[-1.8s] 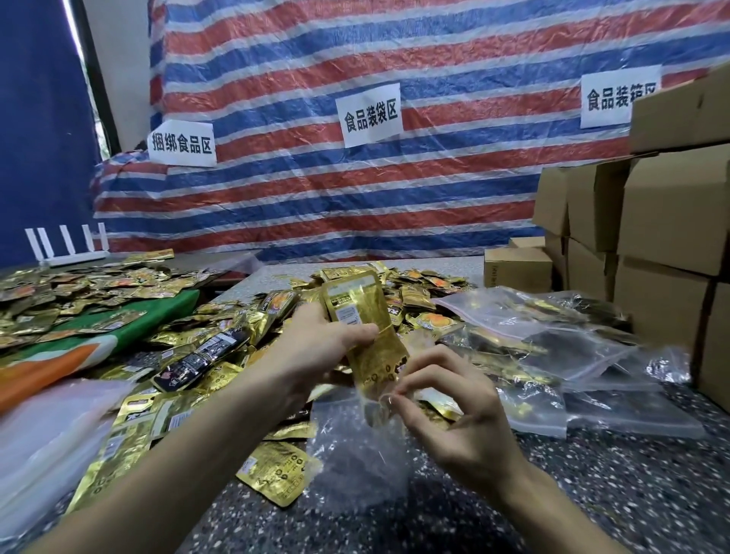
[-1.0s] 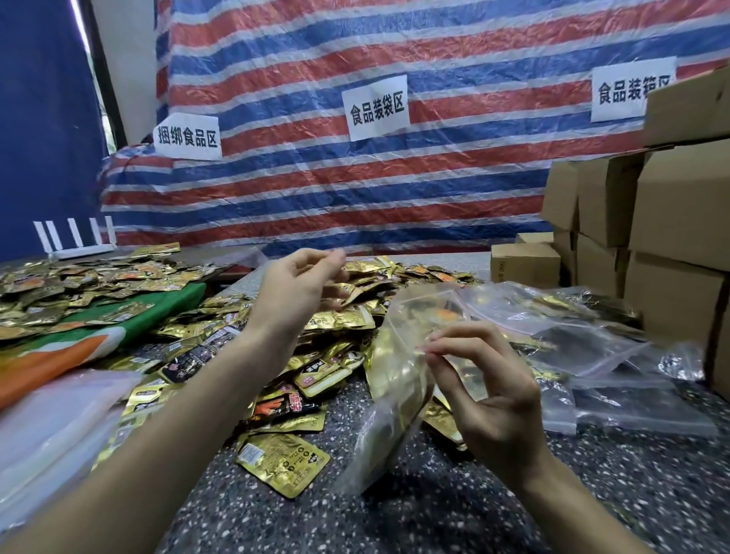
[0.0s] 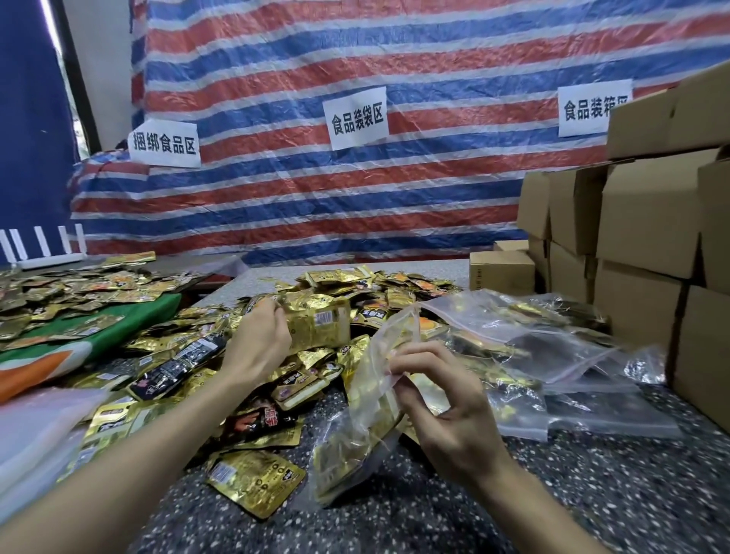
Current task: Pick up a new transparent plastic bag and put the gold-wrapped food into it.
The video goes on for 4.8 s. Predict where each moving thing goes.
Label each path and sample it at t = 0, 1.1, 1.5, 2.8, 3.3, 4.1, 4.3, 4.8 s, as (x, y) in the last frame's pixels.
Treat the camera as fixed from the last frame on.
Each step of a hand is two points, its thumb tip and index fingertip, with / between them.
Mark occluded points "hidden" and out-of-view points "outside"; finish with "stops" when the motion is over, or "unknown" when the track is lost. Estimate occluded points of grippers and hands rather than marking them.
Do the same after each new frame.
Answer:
transparent zip bag: (363, 411) (346, 425) (344, 419) (344, 422) (308, 408) (325, 444) (322, 444) (318, 415)
bundle of gold food packets: (351, 455) (329, 464) (324, 469) (327, 474) (295, 461) (318, 501) (308, 506) (311, 472)
bundle of gold food packets: (314, 324) (348, 343) (362, 338) (353, 435) (311, 440) (330, 462) (319, 464) (312, 436)
left hand: (282, 306)/(284, 324) (363, 284)/(337, 288) (372, 266)/(367, 260) (356, 372)/(340, 374) (269, 345)/(258, 350) (247, 321)/(238, 298) (246, 314)/(233, 296) (269, 310)/(251, 297)
right hand: (395, 378)/(386, 370) (379, 389)/(372, 372) (386, 381)/(373, 369) (395, 389)/(399, 370) (400, 376)/(398, 365) (423, 326)/(415, 324) (424, 320)/(415, 312) (279, 335)/(289, 281)

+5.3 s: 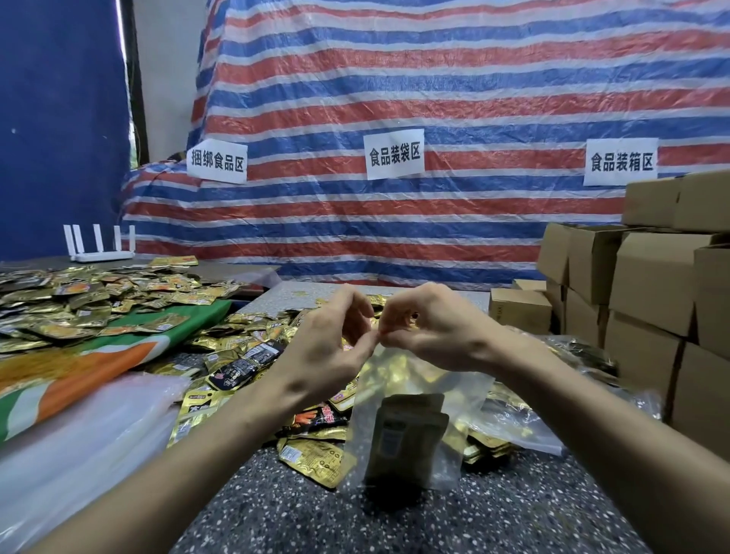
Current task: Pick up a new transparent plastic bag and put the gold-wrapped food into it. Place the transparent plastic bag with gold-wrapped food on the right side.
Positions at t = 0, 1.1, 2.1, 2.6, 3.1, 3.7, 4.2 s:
transparent zip bag: (411, 411) (408, 411) (401, 412) (423, 412) (508, 274) (517, 343) (517, 343)
bundle of gold food packets: (405, 448) (399, 449) (381, 452) (418, 441) (505, 286) (513, 317) (520, 340)
bundle of gold food packets: (411, 423) (406, 429) (376, 430) (417, 420) (508, 273) hidden hidden
left hand: (379, 332)/(375, 325) (365, 332)/(350, 352) (368, 336)/(362, 352) (413, 332)/(407, 319) (438, 393)/(430, 368) (425, 395)/(427, 389) (382, 382)/(392, 383)
right hand: (377, 336)/(377, 337) (455, 356)/(457, 361) (446, 442)/(443, 348) (443, 397)/(424, 388) (519, 269)/(518, 263) (450, 345)/(452, 333) (422, 412)/(418, 410)

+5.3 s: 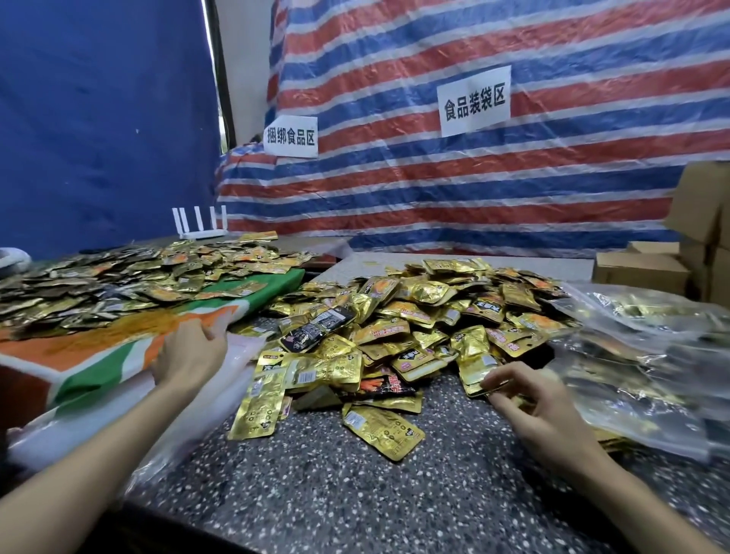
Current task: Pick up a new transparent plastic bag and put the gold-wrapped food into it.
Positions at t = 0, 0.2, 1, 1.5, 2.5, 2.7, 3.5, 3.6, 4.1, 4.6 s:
transparent zip bag: (200, 383) (265, 338) (450, 403) (460, 406) (473, 432) (473, 431) (451, 427) (452, 424) (507, 390) (502, 366)
bundle of gold food packets: (328, 370) (328, 370) (328, 370) (328, 370) (345, 366) (351, 366) (482, 315) (476, 312) (516, 400) (508, 403)
left hand: (225, 316)/(215, 352) (286, 285)/(284, 299) (527, 463)/(492, 424) (436, 365)/(436, 388) (338, 379)/(338, 348) (338, 384)/(337, 358) (495, 293)/(468, 307) (488, 291)/(464, 303) (503, 354)/(476, 312) (477, 257)/(466, 263)
right hand: (487, 398)/(481, 391) (486, 395)/(481, 387) (501, 386)/(500, 398) (519, 375)/(528, 385) (529, 386)/(531, 402) (527, 389)/(528, 403) (508, 388)/(500, 392) (504, 382)/(500, 386) (534, 357)/(531, 356) (551, 347)/(542, 349)

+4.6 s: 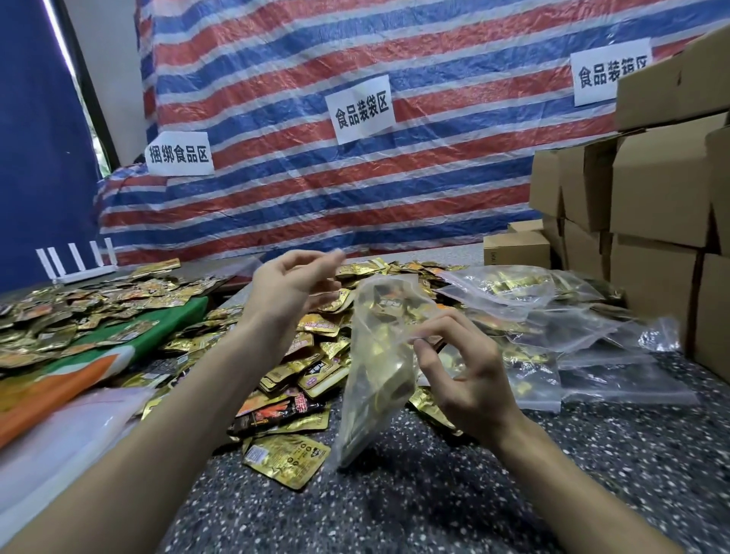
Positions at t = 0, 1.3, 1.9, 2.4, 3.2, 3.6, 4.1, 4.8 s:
transparent zip bag: (379, 366) (379, 385) (379, 393) (376, 379) (368, 389) (322, 381) (336, 387) (356, 428)
bundle of gold food packets: (374, 406) (370, 427) (370, 430) (366, 424) (350, 429) (290, 452) (298, 462) (308, 547)
bundle of gold food packets: hidden (260, 328) (358, 303) (379, 349) (378, 383) (338, 407) (349, 424) (380, 462)
left hand: (338, 262)/(335, 268) (229, 299)/(232, 311) (346, 243)/(341, 280) (395, 279)/(367, 286) (373, 345)/(348, 353) (306, 311)/(300, 308) (275, 339)/(276, 302) (271, 318)/(267, 327)
right hand: (418, 337)/(413, 341) (409, 357)/(405, 356) (409, 360)/(408, 359) (404, 353)/(402, 348) (396, 366)/(402, 343) (402, 335)/(406, 332) (433, 323)/(420, 321) (444, 297)/(426, 280)

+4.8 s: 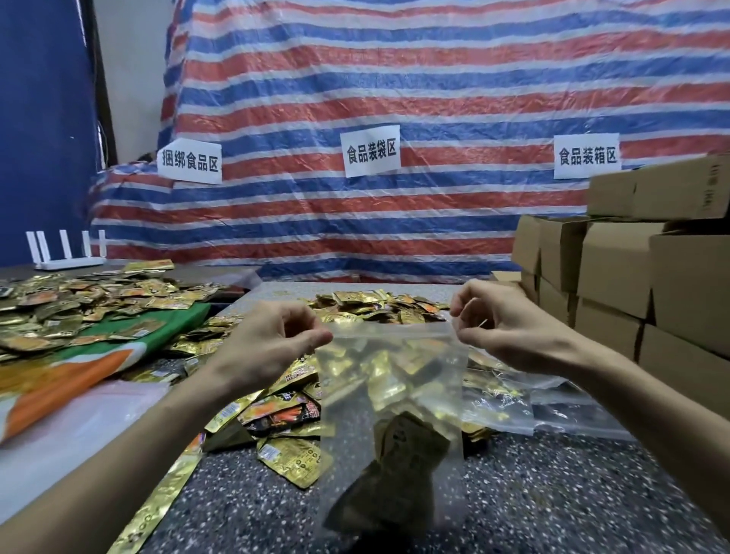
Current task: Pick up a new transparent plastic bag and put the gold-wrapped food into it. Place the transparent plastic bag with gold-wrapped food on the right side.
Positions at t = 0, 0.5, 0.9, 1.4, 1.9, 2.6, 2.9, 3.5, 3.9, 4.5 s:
transparent zip bag: (390, 428) (393, 442) (381, 438) (379, 440) (381, 446) (381, 428) (377, 428) (383, 426) (390, 432) (460, 328)
bundle of gold food packets: (374, 500) (394, 505) (355, 503) (351, 505) (353, 503) (353, 500) (351, 497) (356, 492) (372, 495) (446, 366)
bundle of gold food packets: (408, 455) (405, 459) (398, 461) (393, 461) (398, 466) (400, 462) (398, 461) (403, 460) (406, 465) (457, 348)
left hand: (332, 336)/(327, 343) (364, 347)/(359, 347) (361, 335)/(353, 337) (356, 338)/(353, 342) (358, 339)/(356, 354) (335, 337)/(343, 345) (326, 334)/(332, 343) (323, 335)/(334, 345) (346, 340)/(354, 354) (406, 358)/(395, 321)
right hand: (460, 336)/(450, 322) (371, 349)/(366, 343) (365, 340)/(365, 342) (355, 343)/(355, 348) (356, 347)/(359, 350) (406, 356)/(411, 361) (438, 359)/(440, 365) (465, 367)/(465, 369) (469, 404)/(469, 386) (486, 339)/(478, 322)

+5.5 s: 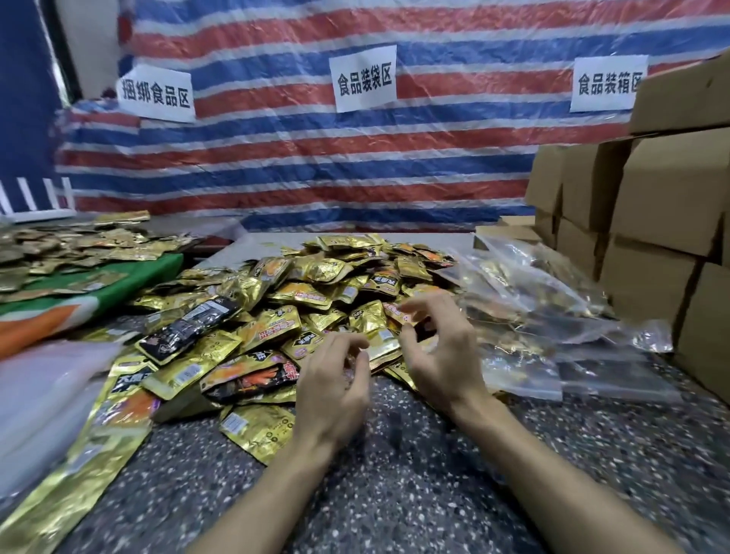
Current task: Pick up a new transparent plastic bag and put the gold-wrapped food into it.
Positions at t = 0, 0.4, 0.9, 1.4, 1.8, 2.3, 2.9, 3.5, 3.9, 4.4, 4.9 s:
transparent zip bag: hidden hidden outside (88, 361) (335, 354) (341, 390) (334, 387) (331, 389) (357, 405) (340, 412) (335, 410)
bundle of gold food packets: (268, 328) (268, 328) (268, 328) (268, 328) (268, 328) (268, 328) (268, 328) (268, 328) (272, 319) (265, 301) (322, 285)
left hand: (367, 352)/(372, 346) (303, 345)/(309, 331) (29, 405)/(16, 414) (143, 295)/(132, 340) (397, 367)/(384, 360) (405, 416)/(383, 402) (347, 354)/(353, 383) (294, 322)/(300, 352) (275, 336)/(267, 298) (294, 311)/(261, 289) (323, 281)/(317, 272)
right hand: (403, 329)/(396, 315) (395, 357)/(386, 348) (390, 365)/(382, 354) (389, 361)/(385, 349) (406, 323)/(388, 340) (389, 368)/(383, 374) (395, 361)/(413, 369) (401, 367)/(393, 374) (430, 351)/(428, 360) (416, 353)/(406, 353) (408, 362)/(399, 372)

